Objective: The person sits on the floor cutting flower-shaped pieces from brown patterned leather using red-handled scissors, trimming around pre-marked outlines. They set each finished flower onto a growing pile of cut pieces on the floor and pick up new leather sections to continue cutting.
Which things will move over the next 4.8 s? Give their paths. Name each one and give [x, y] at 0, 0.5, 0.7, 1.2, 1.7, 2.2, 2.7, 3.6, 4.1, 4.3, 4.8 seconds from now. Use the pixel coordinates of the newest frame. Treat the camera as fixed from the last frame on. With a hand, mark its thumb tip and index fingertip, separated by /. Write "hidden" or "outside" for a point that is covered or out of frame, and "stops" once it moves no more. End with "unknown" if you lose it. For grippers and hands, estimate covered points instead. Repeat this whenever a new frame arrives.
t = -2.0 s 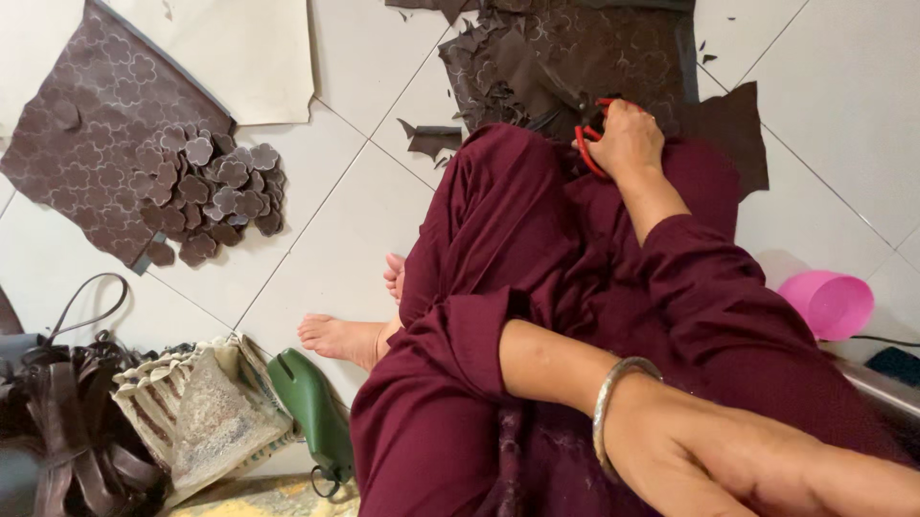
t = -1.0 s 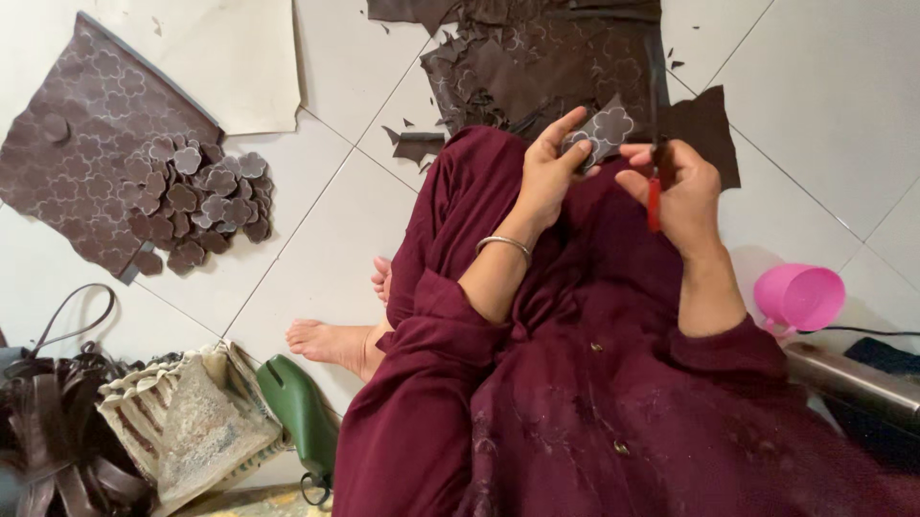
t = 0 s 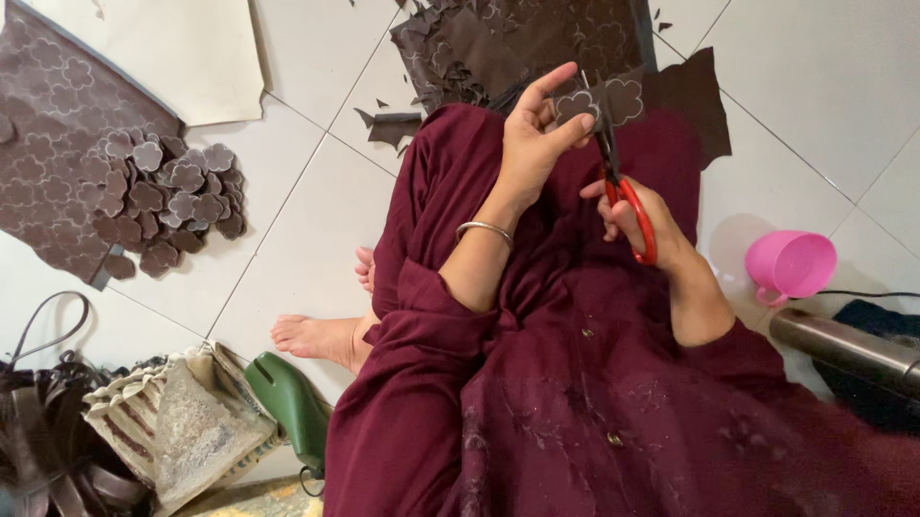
left hand: [588, 118]/[572, 66] [587, 119]/[568, 64] [587, 120]/[568, 64] [587, 120]/[568, 65] [585, 122]/[567, 66] [573, 110]/[564, 83] [580, 117]/[569, 98] [582, 118]/[572, 97] [577, 117]/[567, 100] [571, 111]/[555, 97] [579, 117]/[563, 94]
right hand: [619, 205]/[588, 193] [629, 207]/[586, 205] [630, 206]/[590, 209] [634, 204]/[595, 217] [630, 204]/[598, 220] [626, 198]/[586, 189] [598, 201]/[580, 188] [621, 205]/[581, 204] [622, 201]/[594, 205] [627, 189]/[595, 183] [605, 194]/[586, 188]

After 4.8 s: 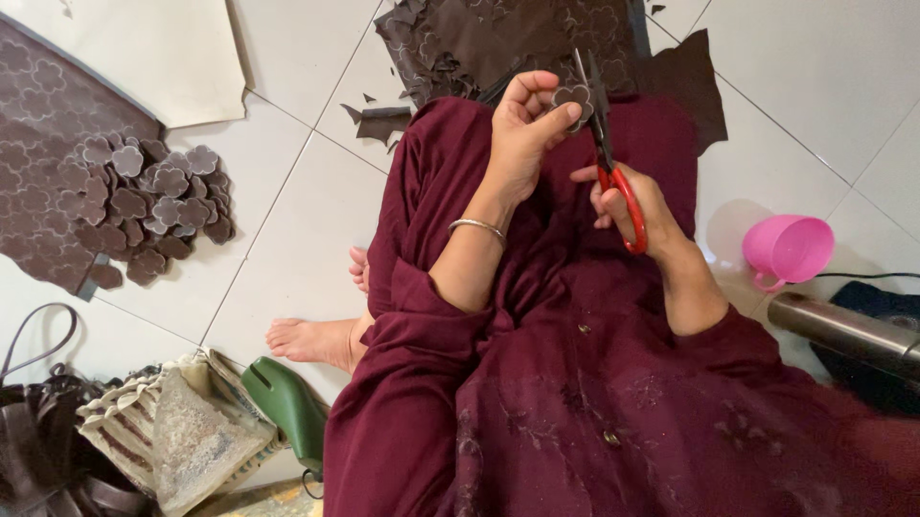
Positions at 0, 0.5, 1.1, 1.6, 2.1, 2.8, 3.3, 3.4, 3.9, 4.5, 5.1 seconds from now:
red-handled scissors: [605, 158] [602, 160] [603, 161] [605, 162] [609, 161] [634, 110] [602, 142] [602, 142] [605, 147] [630, 129] [600, 146]
left hand: [573, 106]/[555, 82] [573, 108]/[556, 81] [574, 109]/[557, 78] [575, 109]/[558, 79] [573, 107]/[559, 79] [579, 112]/[578, 90] [569, 98]/[562, 80] [569, 100]/[564, 81] [567, 101]/[566, 82] [561, 97]/[552, 85] [565, 96]/[548, 84]
right hand: [601, 185]/[581, 178] [607, 194]/[575, 181] [617, 191]/[574, 187] [622, 191]/[580, 197] [619, 186]/[590, 202] [607, 135]/[598, 124] [595, 174]/[576, 164] [599, 174]/[577, 164] [618, 173]/[585, 186] [618, 158]/[597, 151] [594, 178]/[573, 163]

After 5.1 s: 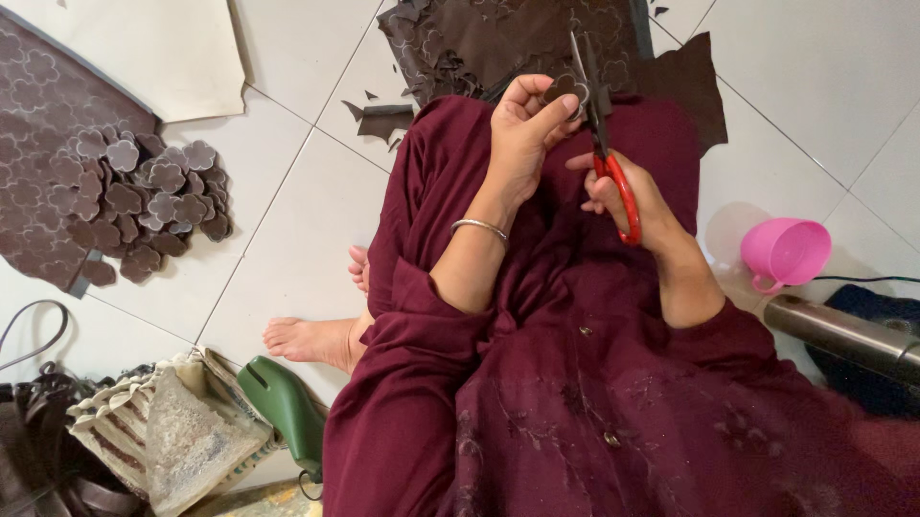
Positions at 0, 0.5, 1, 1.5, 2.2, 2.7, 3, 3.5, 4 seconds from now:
red-handled scissors: [602, 146] [602, 148] [602, 149] [604, 145] [620, 136] [689, 112] [676, 108] [670, 111] [665, 120]
brown leather flower piece: [566, 95] [567, 95] [569, 95] [563, 88] [530, 68] [165, 203] hidden hidden hidden
left hand: [569, 97]/[551, 84] [570, 97]/[553, 84] [570, 97]/[555, 84] [564, 93]/[543, 84] [527, 74]/[513, 59] [161, 197]/[140, 213] [196, 142]/[144, 155] [591, 54]/[596, 36] [591, 48]/[599, 35]
right hand: [597, 179]/[574, 164] [598, 179]/[574, 169] [614, 182]/[571, 180] [602, 175]/[576, 163] [647, 162]/[580, 163] [733, 111]/[653, 132] [705, 105]/[640, 126] [686, 110]/[635, 123] [671, 123]/[628, 130]

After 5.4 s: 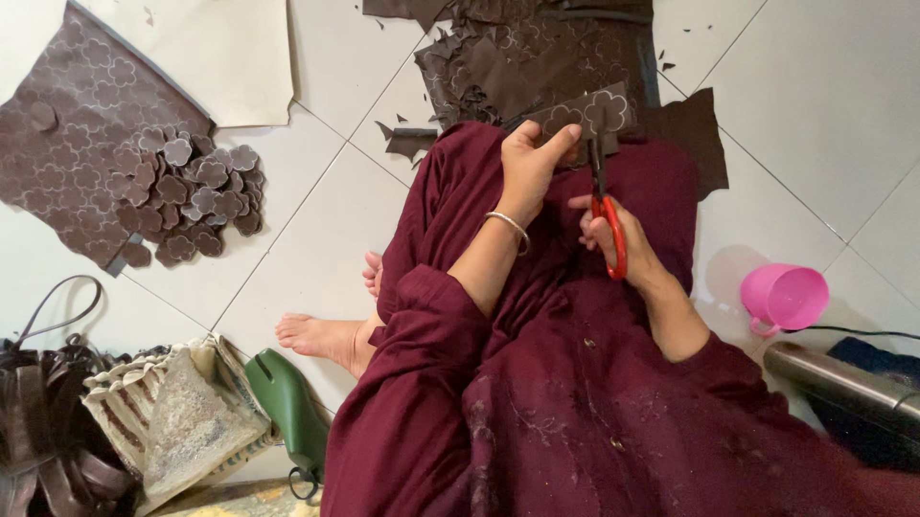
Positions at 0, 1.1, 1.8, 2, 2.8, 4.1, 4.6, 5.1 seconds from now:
red-handled scissors: [601, 192] [603, 192] [604, 189] [605, 188] [613, 186] stops
brown leather flower piece: [578, 121] [574, 127] [569, 131] [569, 129] [582, 137] stops
left hand: [574, 129]/[568, 128] [581, 133]/[567, 142] [579, 135]/[569, 139] [580, 135]/[567, 142] [592, 147]/[590, 120] [582, 147]/[575, 135] [587, 148]/[586, 136] [592, 148]/[584, 137]
right hand: [598, 219]/[576, 204] [622, 219]/[583, 225] [620, 215]/[593, 233] [618, 211]/[593, 234] [625, 215]/[585, 207] [622, 214]/[591, 201] [615, 216]/[594, 202] [624, 221]/[591, 209]

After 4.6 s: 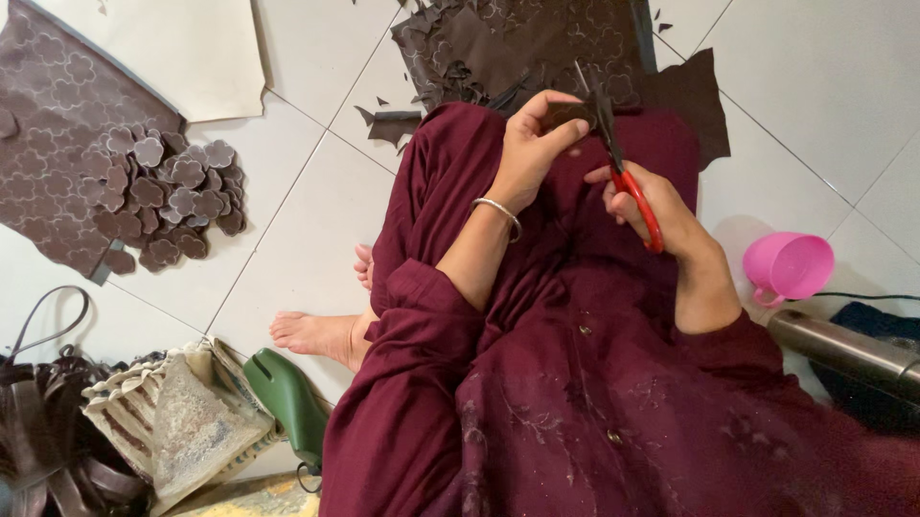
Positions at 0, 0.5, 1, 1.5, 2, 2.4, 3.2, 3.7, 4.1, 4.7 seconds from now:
red-handled scissors: [618, 164] [614, 165] [614, 168] [613, 170] [610, 174] [614, 173] [626, 167] [629, 173] [618, 173] [646, 173]
brown leather flower piece: [572, 118] [575, 118] [575, 117] [575, 117] [576, 117] [576, 116] [577, 123] [575, 127] [573, 124] [573, 138]
left hand: [582, 122]/[580, 108] [586, 121]/[578, 110] [585, 123]/[575, 109] [586, 127]/[574, 113] [585, 126]/[575, 113] [584, 126]/[576, 112] [590, 123]/[582, 131] [589, 128]/[578, 135] [587, 125]/[576, 132] [587, 139]/[583, 138]
right hand: [613, 194]/[590, 179] [622, 200]/[588, 186] [636, 198]/[594, 202] [648, 204]/[594, 207] [641, 206]/[607, 214] [630, 201]/[607, 210] [633, 211]/[608, 195] [645, 209]/[640, 214] [633, 206]/[625, 215] [657, 204]/[675, 216]

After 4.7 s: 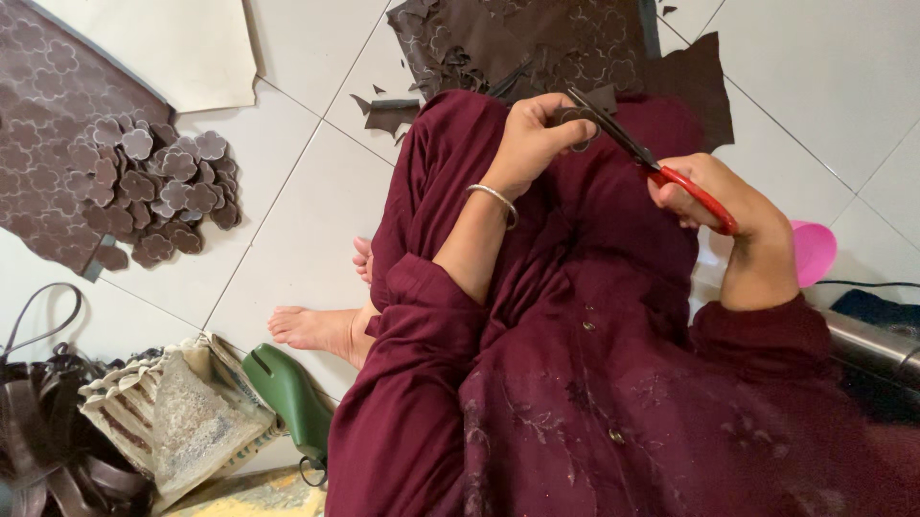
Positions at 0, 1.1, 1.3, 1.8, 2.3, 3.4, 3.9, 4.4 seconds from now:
red-handled scissors: [650, 162] [628, 79] [636, 88] [595, 126] [594, 125] [611, 135] [611, 136] [603, 134]
brown leather flower piece: [575, 126] [580, 104] [568, 82] stops
left hand: [589, 127]/[586, 126] [580, 101]/[573, 97] [568, 90]/[556, 84] [567, 82]/[551, 71] [570, 87]/[551, 76] [566, 93]/[555, 74] stops
right hand: [662, 194]/[678, 206] [597, 103]/[603, 105] [617, 109]/[602, 100] [584, 148]/[565, 141] [592, 147]/[566, 146] [621, 158]/[614, 175] [622, 160]/[598, 173] [618, 153]/[602, 178]

